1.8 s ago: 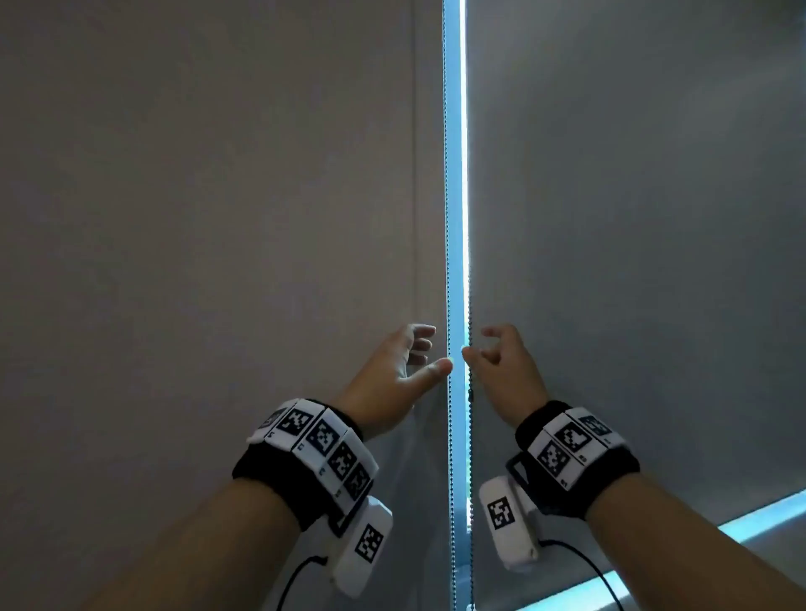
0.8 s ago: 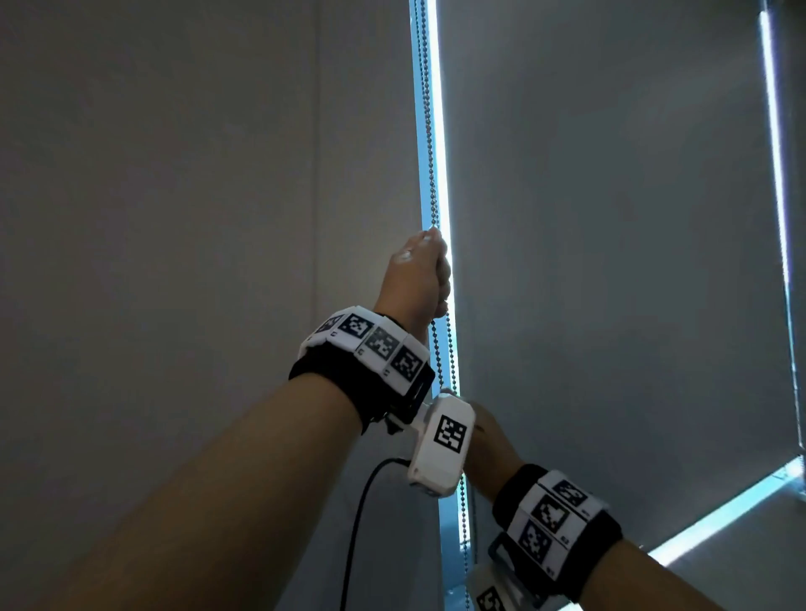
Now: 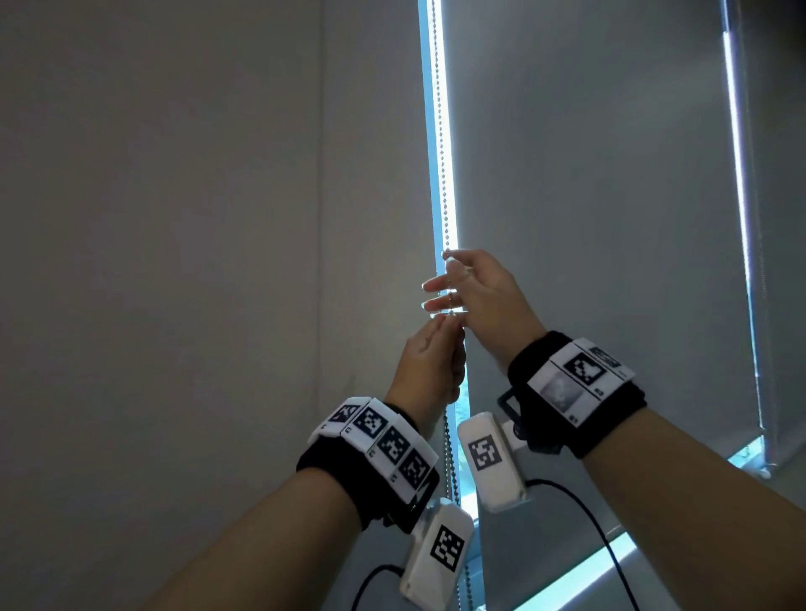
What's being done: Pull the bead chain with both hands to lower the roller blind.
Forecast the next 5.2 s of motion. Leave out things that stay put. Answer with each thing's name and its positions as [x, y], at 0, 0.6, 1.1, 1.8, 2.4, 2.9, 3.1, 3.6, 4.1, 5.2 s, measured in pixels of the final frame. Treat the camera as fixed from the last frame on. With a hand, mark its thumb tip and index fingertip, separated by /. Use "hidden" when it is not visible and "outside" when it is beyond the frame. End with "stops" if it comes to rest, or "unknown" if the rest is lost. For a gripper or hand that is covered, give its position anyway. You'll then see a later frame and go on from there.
metal bead chain: [452, 309] [482, 296] [489, 291] [489, 332] [480, 323] [469, 283] [466, 295] [475, 325] [464, 312] [472, 302]
gray roller blind: [217, 290] [244, 277] [273, 275] [250, 231] [252, 182] [254, 138] [255, 124] [250, 91] [257, 57] [441, 17]
left hand: [458, 315]/[460, 345] [452, 258]/[497, 287] [485, 249]/[490, 273] [504, 359]/[498, 393] [477, 252]/[487, 260] [470, 261]/[471, 286] [466, 298]/[467, 327] [484, 367]/[497, 393] [448, 279]/[480, 309] [475, 325]/[477, 351]
right hand: [450, 260]/[440, 257] [475, 309]/[470, 342] [478, 426]/[494, 455] [479, 265]/[462, 271] [472, 341]/[487, 371] [450, 422]/[461, 441] [468, 376]/[449, 413] [466, 266]/[450, 275] [458, 324]/[459, 353] [468, 252]/[447, 256]

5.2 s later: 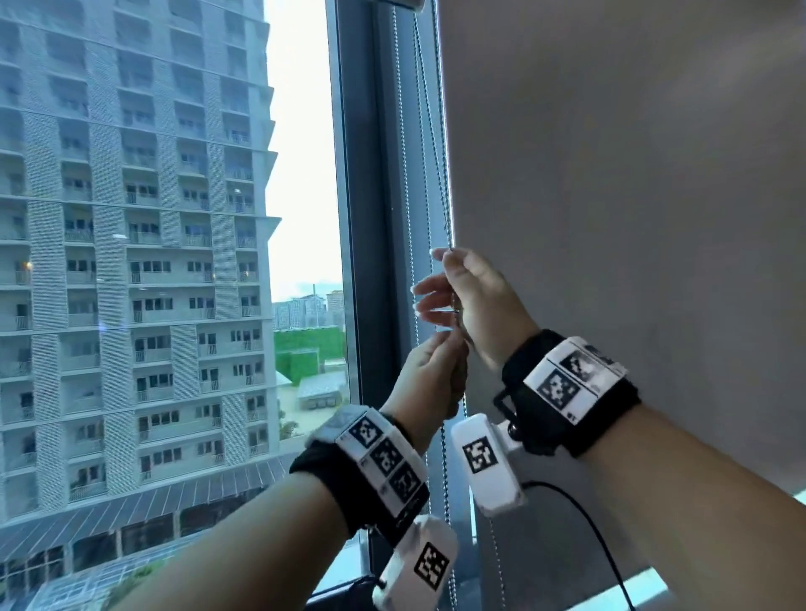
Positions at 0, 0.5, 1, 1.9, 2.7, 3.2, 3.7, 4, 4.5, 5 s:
metal bead chain: [455, 309] [443, 318] [434, 299] [455, 294] [440, 302] [451, 289] [456, 277] [448, 288] [443, 307] [431, 273]
left hand: [461, 332]/[458, 362] [448, 288]/[472, 313] [428, 200]/[431, 224] [425, 286]/[471, 332] [429, 197]/[432, 220] [458, 298]/[454, 326] [457, 308]/[482, 356] [453, 198]/[476, 225] [439, 212]/[437, 238] [435, 233]/[439, 264]
right hand: [447, 255]/[428, 259] [440, 335]/[440, 376] [428, 413]/[412, 433] [449, 240]/[448, 271] [449, 333]/[419, 355] [452, 227]/[427, 236] [457, 261]/[453, 296] [442, 295]/[438, 327] [440, 403]/[422, 424] [457, 241]/[426, 254]

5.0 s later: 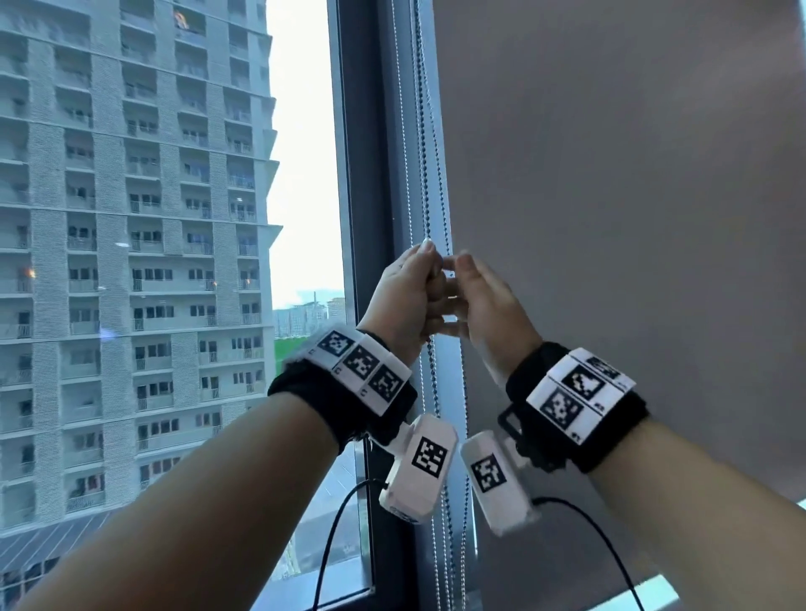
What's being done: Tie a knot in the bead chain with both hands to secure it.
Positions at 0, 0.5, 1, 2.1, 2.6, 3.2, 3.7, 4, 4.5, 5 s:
metal bead chain: [431, 283] [436, 285] [443, 292] [421, 315] [442, 341] [447, 338] [452, 310] [436, 260] [429, 276] [435, 266]
left hand: [434, 244]/[439, 274] [445, 287]/[463, 298] [445, 294]/[443, 329] [397, 315]/[414, 344] [446, 376]/[453, 405] [442, 324]/[459, 324] [445, 285]/[451, 283] [395, 242]/[397, 233] [415, 312]/[412, 297] [421, 318]/[428, 307]
right hand: [456, 252]/[426, 264] [434, 277]/[412, 284] [454, 279]/[435, 282] [435, 306]/[412, 317] [427, 321]/[418, 345] [443, 330]/[436, 349] [473, 354]/[458, 362] [458, 298]/[439, 286] [427, 271]/[414, 262] [445, 268]/[438, 250]

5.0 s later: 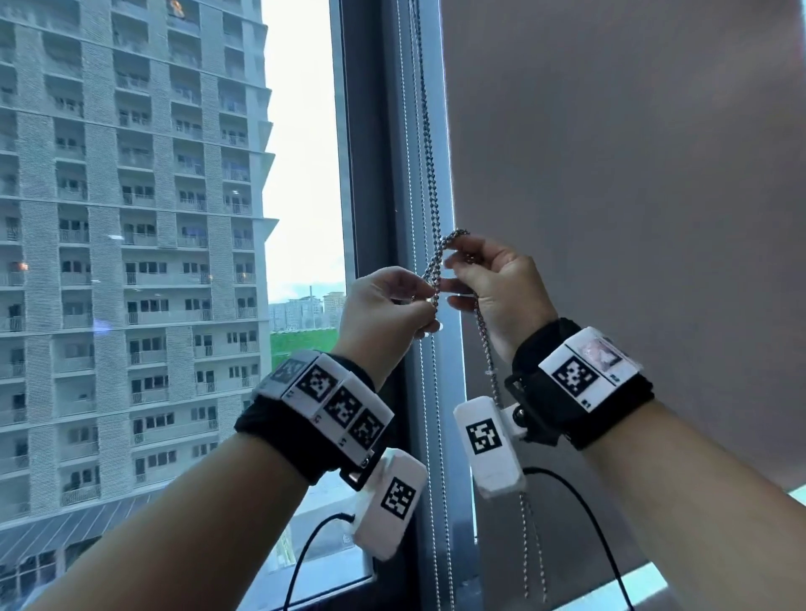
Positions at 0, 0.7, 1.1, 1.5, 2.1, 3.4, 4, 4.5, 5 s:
metal bead chain: [441, 258] [440, 276] [455, 280] [453, 289] [439, 294] [451, 303] [448, 325] [458, 318] [448, 257]
left hand: [427, 310]/[434, 298] [455, 275]/[452, 271] [462, 296]/[462, 287] [470, 277]/[460, 290] [443, 297]/[436, 313] [421, 451]/[410, 488] [462, 385]/[436, 374] [467, 336]/[482, 292] [430, 252]/[432, 259]
right hand: [451, 260]/[444, 242] [443, 308]/[430, 298] [432, 316]/[440, 281] [440, 325]/[429, 310] [458, 307]/[458, 309] [466, 287]/[466, 299] [434, 333]/[436, 335] [452, 327]/[443, 319] [470, 306]/[449, 296]

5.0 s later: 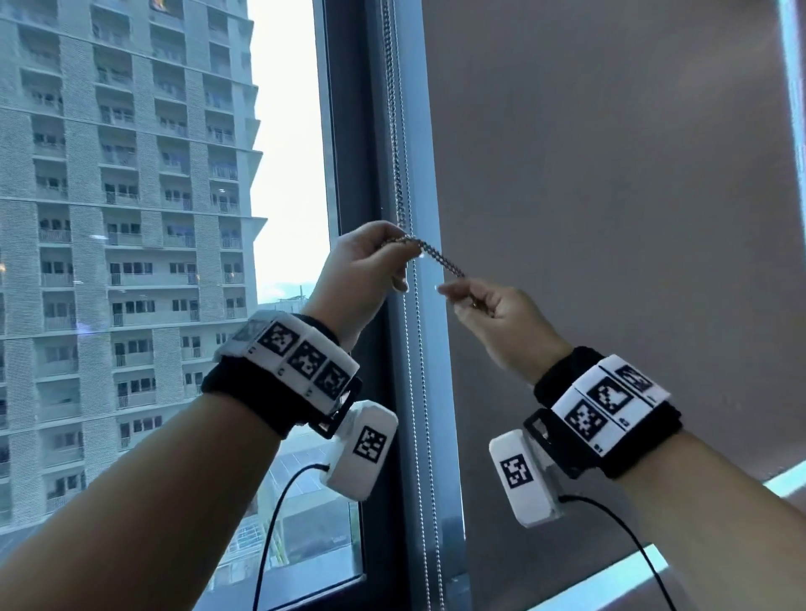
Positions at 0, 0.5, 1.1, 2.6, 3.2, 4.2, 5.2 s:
metal bead chain: [432, 253] [413, 253] [431, 257] [432, 271] [442, 270] [442, 288] [431, 279]
left hand: [413, 248]/[415, 255] [400, 253]/[396, 237] [406, 252]/[431, 237] [416, 264]/[411, 293] [395, 241]/[406, 269] [443, 380]/[420, 407] [414, 301]/[436, 260]
right hand: [455, 302]/[433, 292] [418, 242]/[413, 248] [432, 253]/[432, 274] [444, 272]/[442, 293] [459, 274]/[455, 292] [423, 302]/[448, 284] [429, 279]/[430, 271]

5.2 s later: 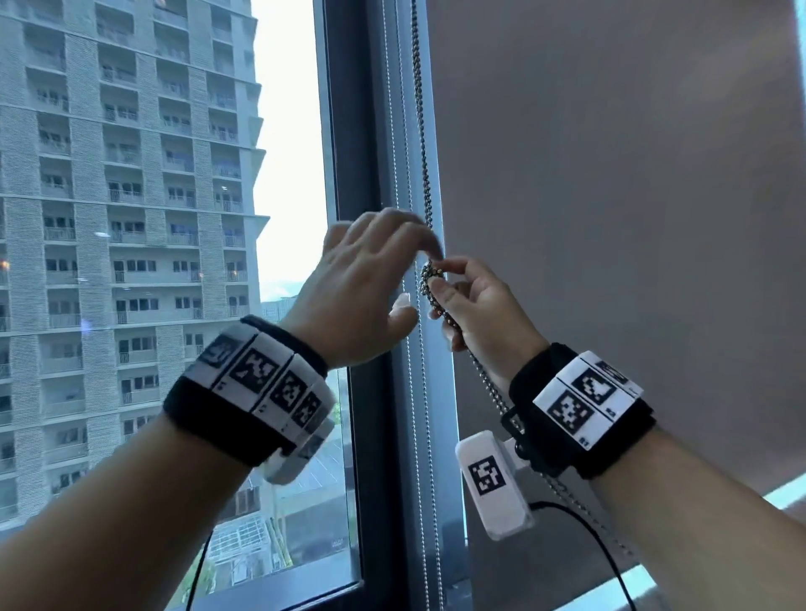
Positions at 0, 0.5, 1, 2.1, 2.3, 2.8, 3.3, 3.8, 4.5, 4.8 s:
metal bead chain: [432, 277] [443, 254] [423, 238] [426, 234] [430, 228] [428, 219] [433, 216] [427, 213] [424, 258] [413, 256]
left hand: [414, 301]/[437, 258] [435, 249]/[428, 254] [414, 219]/[423, 225] [427, 211]/[449, 215] [435, 205]/[443, 224] [436, 200]/[420, 222] [407, 193]/[421, 229] [390, 177]/[407, 203] [459, 311]/[422, 276] [441, 278]/[412, 282]
right hand: [430, 278]/[431, 269] [461, 299]/[470, 291] [440, 222]/[414, 233] [432, 223]/[429, 243] [435, 215]/[427, 241] [425, 228]/[412, 237] [439, 228]/[428, 242] [429, 233]/[421, 241] [498, 157]/[483, 173] [554, 45]/[515, 84]

